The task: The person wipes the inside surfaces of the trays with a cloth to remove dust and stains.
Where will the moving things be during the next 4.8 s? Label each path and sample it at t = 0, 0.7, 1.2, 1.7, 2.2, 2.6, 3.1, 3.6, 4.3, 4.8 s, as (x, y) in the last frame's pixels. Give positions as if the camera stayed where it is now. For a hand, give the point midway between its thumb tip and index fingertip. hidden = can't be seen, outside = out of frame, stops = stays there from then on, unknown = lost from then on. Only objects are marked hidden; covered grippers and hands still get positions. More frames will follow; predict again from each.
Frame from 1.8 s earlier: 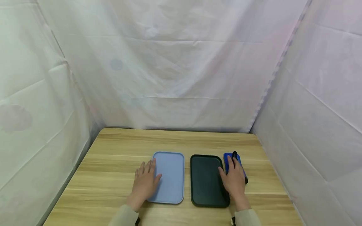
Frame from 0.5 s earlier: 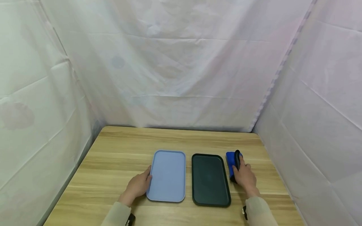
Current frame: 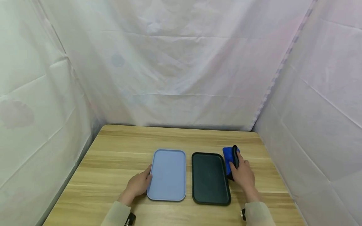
blue cloth with black trim: (232, 161) (202, 164) (184, 167) (179, 170) (179, 172) (179, 176) (179, 180) (178, 183) (174, 185) (167, 185)
right hand: (235, 158) (204, 161) (186, 166) (178, 170) (178, 173) (178, 177) (178, 182) (176, 185) (170, 185) (164, 184)

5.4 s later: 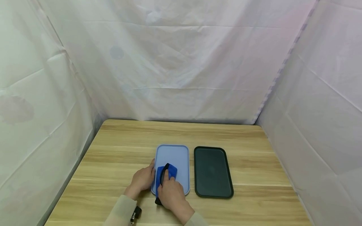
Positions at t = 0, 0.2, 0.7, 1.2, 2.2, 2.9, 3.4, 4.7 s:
blue cloth with black trim: (165, 179) (164, 178) (163, 176) (163, 170) (165, 158) (168, 154) (173, 155) (180, 158)
right hand: (163, 179) (161, 178) (158, 175) (160, 167) (162, 155) (165, 152) (171, 152) (179, 155)

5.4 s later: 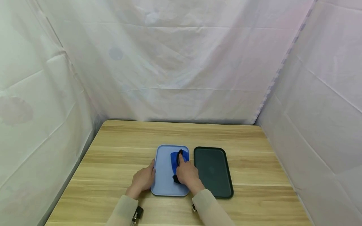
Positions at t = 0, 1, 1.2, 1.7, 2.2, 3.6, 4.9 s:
blue cloth with black trim: (180, 164) (180, 173) (180, 174) (178, 176) (174, 176) (163, 174) (163, 167)
right hand: (178, 162) (178, 171) (178, 173) (175, 174) (171, 175) (159, 172) (158, 164)

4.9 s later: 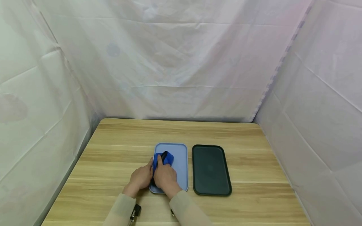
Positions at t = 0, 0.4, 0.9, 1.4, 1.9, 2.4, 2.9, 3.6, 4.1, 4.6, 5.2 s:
blue cloth with black trim: (162, 165) (162, 161) (163, 157) (163, 155) (167, 154) (173, 154) (177, 154) (178, 157) (178, 162) (178, 166) (178, 172)
right hand: (156, 162) (157, 159) (158, 155) (159, 152) (163, 151) (168, 151) (172, 151) (173, 156) (173, 161) (172, 166) (172, 171)

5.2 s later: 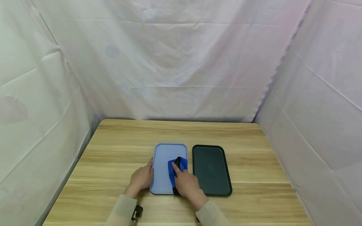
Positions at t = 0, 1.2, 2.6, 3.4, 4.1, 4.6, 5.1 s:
blue cloth with black trim: (178, 172) (172, 172) (162, 171) (163, 164) (163, 159) (163, 155) (164, 154)
right hand: (172, 172) (166, 170) (156, 169) (157, 161) (158, 157) (159, 153) (160, 152)

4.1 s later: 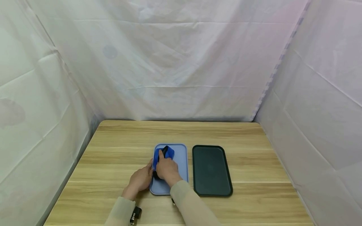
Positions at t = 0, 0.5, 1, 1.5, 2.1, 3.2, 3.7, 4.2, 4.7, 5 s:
blue cloth with black trim: (163, 159) (163, 156) (164, 155) (169, 155) (174, 155) (177, 155) (178, 157) (178, 160) (177, 163) (178, 167)
right hand: (158, 158) (158, 154) (160, 153) (164, 153) (169, 153) (173, 154) (173, 156) (173, 159) (172, 163) (172, 166)

